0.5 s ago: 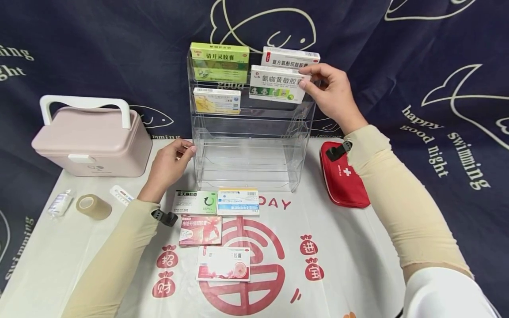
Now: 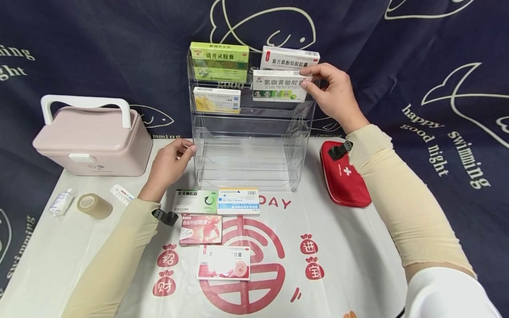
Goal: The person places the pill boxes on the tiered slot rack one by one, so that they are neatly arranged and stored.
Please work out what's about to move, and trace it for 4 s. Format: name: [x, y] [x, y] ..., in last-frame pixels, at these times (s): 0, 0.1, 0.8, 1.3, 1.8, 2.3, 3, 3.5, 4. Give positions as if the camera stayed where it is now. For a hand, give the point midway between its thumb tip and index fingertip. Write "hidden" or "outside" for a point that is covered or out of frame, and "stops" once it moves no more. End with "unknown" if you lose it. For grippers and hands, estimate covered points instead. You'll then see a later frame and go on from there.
white pill box with green picture stripe: [280, 87] [280, 87] [282, 97] [283, 98] [283, 98] stops
right hand: [306, 77] [306, 78] [307, 86] [308, 87] [309, 88] [311, 90] [293, 143] [263, 189] [258, 199]

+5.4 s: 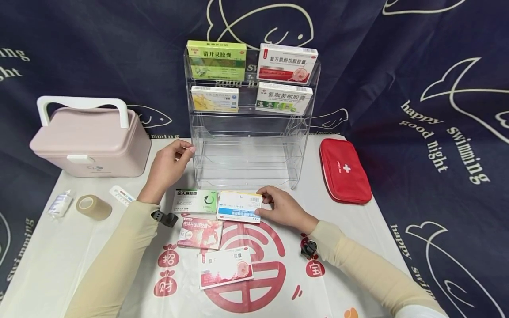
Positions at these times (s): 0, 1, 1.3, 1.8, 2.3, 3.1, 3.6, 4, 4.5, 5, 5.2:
white, blue and orange pill box: [239, 207] [241, 203] [242, 199] [243, 199] [243, 196] [242, 169] [229, 126] [226, 116] [226, 115] [222, 121] [220, 123]
right hand: [261, 204] [265, 200] [266, 198] [264, 198] [264, 196] [265, 166] [254, 122] [252, 112] [250, 109] [244, 115] [242, 117]

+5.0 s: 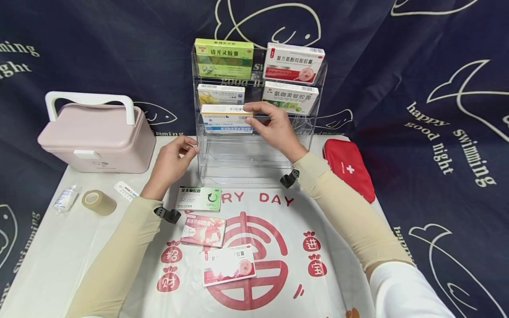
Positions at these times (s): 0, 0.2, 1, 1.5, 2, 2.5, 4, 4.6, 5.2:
white and red pill box: [228, 265] [228, 265] [228, 265] [228, 265] [228, 265] [228, 265] [238, 243] [245, 232] [249, 227]
right hand: [250, 113] [248, 116] [244, 119] [245, 120] [250, 124] [252, 197] [253, 239] [264, 229] [268, 227]

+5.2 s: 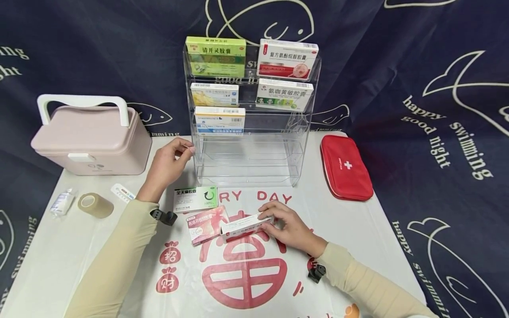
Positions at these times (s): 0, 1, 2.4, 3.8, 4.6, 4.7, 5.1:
white and red pill box: [247, 226] [260, 212] [264, 176] [275, 115] [277, 122] stops
right hand: [266, 225] [278, 216] [289, 175] [299, 110] [301, 118] stops

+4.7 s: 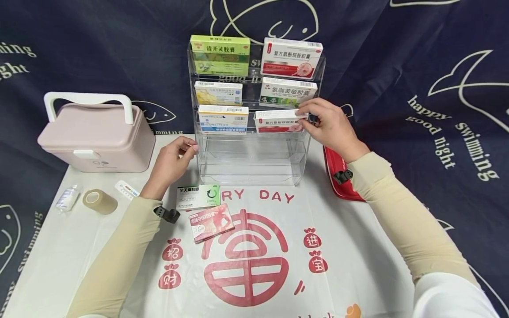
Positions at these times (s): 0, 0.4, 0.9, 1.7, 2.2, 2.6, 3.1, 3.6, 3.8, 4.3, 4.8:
pink-red pill box: [212, 223] [212, 223] [212, 223] [212, 223] [212, 223] [211, 223] [213, 225] [219, 219] [220, 218] [220, 216] [225, 211]
right hand: [304, 118] [305, 120] [304, 120] [249, 195] [239, 209] [230, 213] [231, 215] [240, 213] stops

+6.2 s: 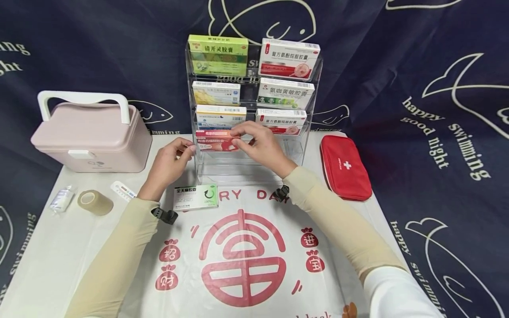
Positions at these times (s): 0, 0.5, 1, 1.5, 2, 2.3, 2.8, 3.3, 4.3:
white and green pill box with black ring mark: [196, 197] [196, 197] [196, 197] [196, 197] [196, 197] [196, 197] [205, 206] [205, 206] [212, 201]
right hand: [236, 138] [233, 143] [232, 145] [234, 147] [222, 186] [220, 209] [228, 205] [225, 202] [231, 202]

